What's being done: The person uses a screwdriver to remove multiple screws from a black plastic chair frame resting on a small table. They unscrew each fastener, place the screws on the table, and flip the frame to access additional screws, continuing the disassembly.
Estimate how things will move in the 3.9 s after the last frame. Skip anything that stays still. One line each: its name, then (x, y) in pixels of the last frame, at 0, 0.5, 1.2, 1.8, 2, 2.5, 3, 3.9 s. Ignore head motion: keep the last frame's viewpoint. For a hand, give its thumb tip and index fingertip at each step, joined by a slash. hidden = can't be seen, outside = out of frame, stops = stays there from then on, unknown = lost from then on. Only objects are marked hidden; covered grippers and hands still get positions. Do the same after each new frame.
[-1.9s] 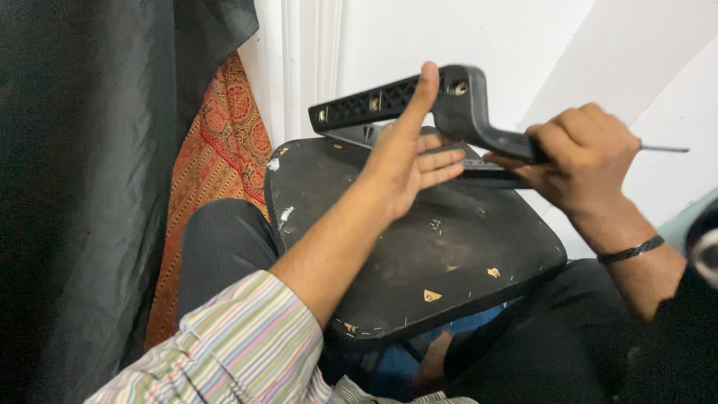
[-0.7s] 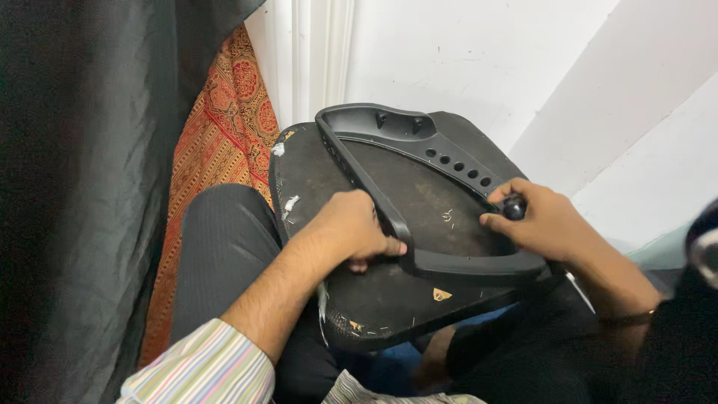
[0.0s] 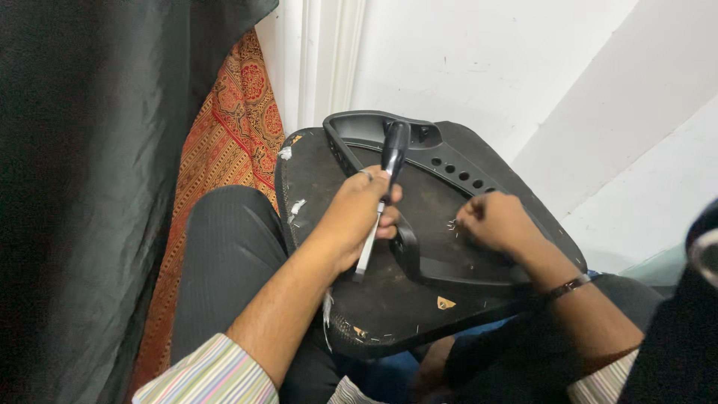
black plastic chair armrest frame: (454, 273) (449, 271) (446, 272) (445, 269) (450, 268) (450, 268) (427, 258) (423, 255)
black-handled screwdriver: (385, 185) (354, 216) (353, 215) (348, 210) (353, 191) (456, 188) (449, 232) (441, 152)
small metal screw: hidden hidden (419, 244) hidden hidden hidden hidden (384, 223)
left hand: (392, 173)/(395, 188) (384, 196)/(371, 225) (390, 202)/(381, 225) (361, 185)/(363, 218) (348, 160)/(363, 186) (420, 185)/(386, 176) (397, 198)/(373, 214) (391, 233)/(393, 234)
right hand: (457, 213)/(464, 217) (451, 238)/(459, 240) (421, 247)/(424, 252) (416, 243)/(419, 250) (420, 206)/(417, 217) (446, 219)/(443, 204) (434, 279)/(459, 256) (451, 144)/(477, 109)

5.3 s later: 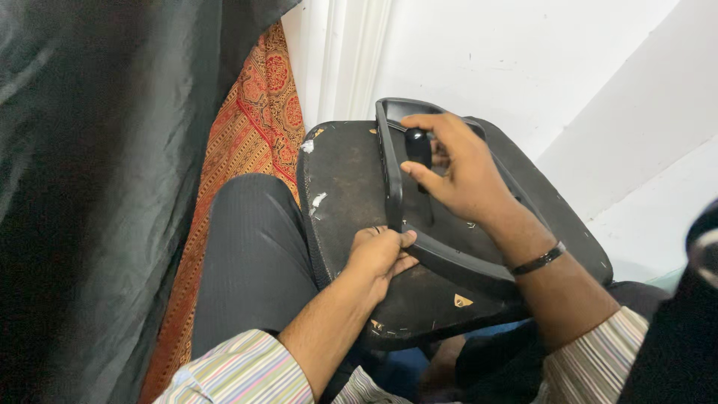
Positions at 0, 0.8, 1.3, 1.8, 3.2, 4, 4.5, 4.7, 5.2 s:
black-handled screwdriver: (421, 163) (435, 150) (432, 152) (438, 149) (430, 153) (422, 154) (424, 160) (434, 155) (428, 154)
right hand: (404, 166)/(411, 111) (436, 124)/(452, 72) (433, 128)/(446, 76) (441, 131)/(457, 77) (428, 124)/(432, 86) (421, 135)/(433, 90) (429, 137)/(441, 96) (422, 127)/(449, 90) (417, 141)/(437, 88)

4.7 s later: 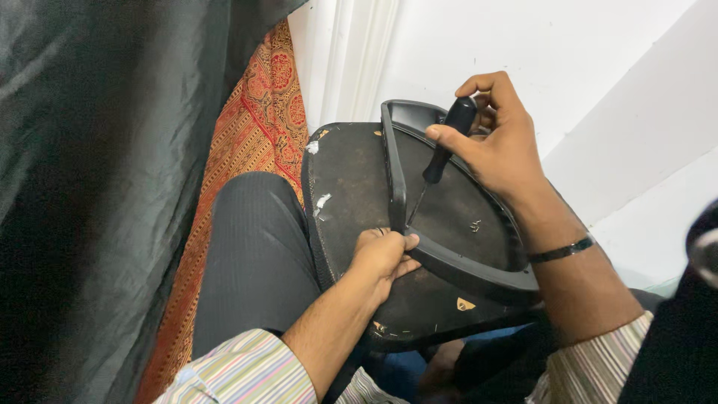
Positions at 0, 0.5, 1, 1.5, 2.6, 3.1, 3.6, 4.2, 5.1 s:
black-handled screwdriver: (440, 159) (434, 159) (437, 162) (430, 161) (430, 158) (435, 161) (434, 162) (466, 166) (518, 248)
small metal screw: (407, 227) (408, 227) (405, 227) (407, 227) (406, 224) (404, 228) (405, 227) (413, 220) (414, 209)
left hand: (412, 236)/(415, 238) (413, 235)/(414, 239) (412, 237)/(413, 237) (411, 237)/(413, 237) (410, 234)/(411, 235) (412, 236)/(412, 235) (411, 236)/(412, 236) (419, 230)/(394, 229) (414, 232)/(417, 233)
right hand: (430, 132)/(458, 97) (423, 145)/(445, 94) (425, 136)/(448, 94) (425, 148)/(440, 96) (420, 137)/(451, 93) (435, 152)/(446, 101) (431, 150)/(450, 98) (478, 141)/(506, 94) (491, 274)/(516, 275)

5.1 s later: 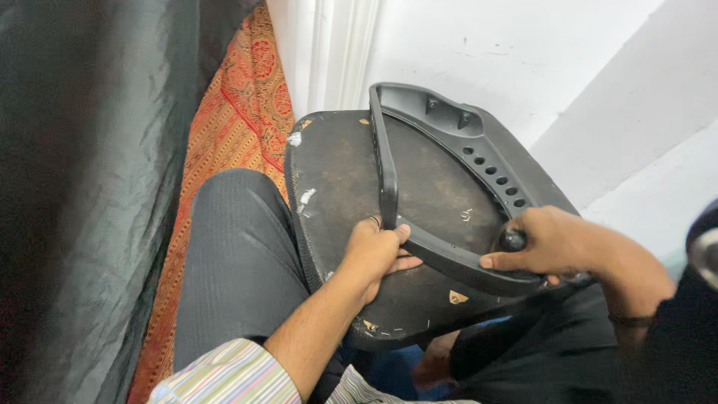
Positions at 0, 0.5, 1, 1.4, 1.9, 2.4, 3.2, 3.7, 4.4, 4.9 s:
black-handled screwdriver: (514, 240) (490, 246) (527, 213) (538, 225) (537, 224) (470, 220) (476, 230) (517, 163) (500, 164) (476, 157)
small metal screw: hidden hidden hidden hidden (467, 218) (443, 230) stops
left hand: (406, 227)/(410, 227) (426, 225)/(424, 228) (430, 231)/(422, 230) (430, 229)/(422, 230) (430, 228)/(419, 228) (430, 228)/(422, 229) (430, 228)/(420, 231) (429, 227)/(419, 229) (430, 227)/(421, 229) (434, 231)/(415, 220)
right hand: (486, 268)/(512, 268) (451, 259)/(496, 282) (478, 219)/(474, 213) (470, 219)/(469, 215) (467, 216)/(467, 210) (445, 234)/(445, 228) (453, 246)/(451, 239) (536, 127)/(553, 76) (514, 133)/(532, 91) (473, 131)/(498, 82)

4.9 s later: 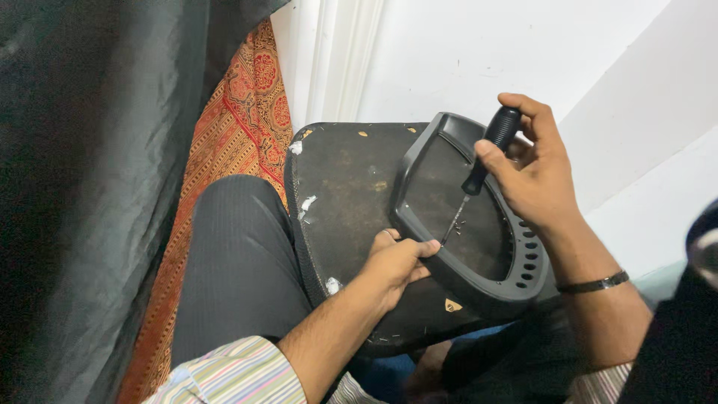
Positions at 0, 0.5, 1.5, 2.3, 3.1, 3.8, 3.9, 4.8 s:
black-handled screwdriver: (480, 172) (484, 177) (490, 180) (483, 176) (467, 172) (473, 174) (473, 174) (561, 159)
right hand: (478, 147)/(502, 102) (498, 141)/(509, 110) (480, 142)/(516, 107) (480, 137)/(502, 104) (465, 154)/(475, 98) (469, 159)/(488, 107) (476, 158)/(490, 98) (532, 170)/(542, 144)

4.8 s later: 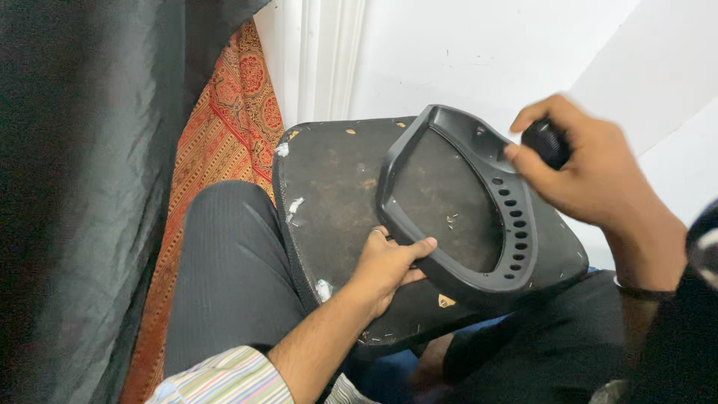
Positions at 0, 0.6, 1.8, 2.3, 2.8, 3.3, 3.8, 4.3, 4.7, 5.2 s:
black plastic chair armrest frame: (436, 260) (421, 250) (404, 231) (400, 227) stops
black-handled screwdriver: (546, 144) (503, 268) (492, 223) (500, 242) (487, 230) (501, 194) (501, 173) (489, 178) (472, 195) (538, 152)
small metal screw: hidden hidden (446, 233) (435, 251) (433, 250) (433, 253) (433, 253) (433, 253) (432, 250) hidden
left hand: (429, 239)/(398, 228) (410, 216)/(394, 218) (415, 235)/(423, 247) (414, 233)/(423, 244) (414, 234)/(424, 244) (417, 235)/(421, 243) stops
right hand: (518, 157)/(526, 129) (462, 303)/(461, 258) (453, 230)/(451, 233) (439, 254)/(436, 255) (436, 252)/(437, 250) (486, 168)/(470, 125) (520, 132)/(543, 83) (503, 143)/(525, 96) (453, 194)/(464, 159) (505, 139)/(518, 134)

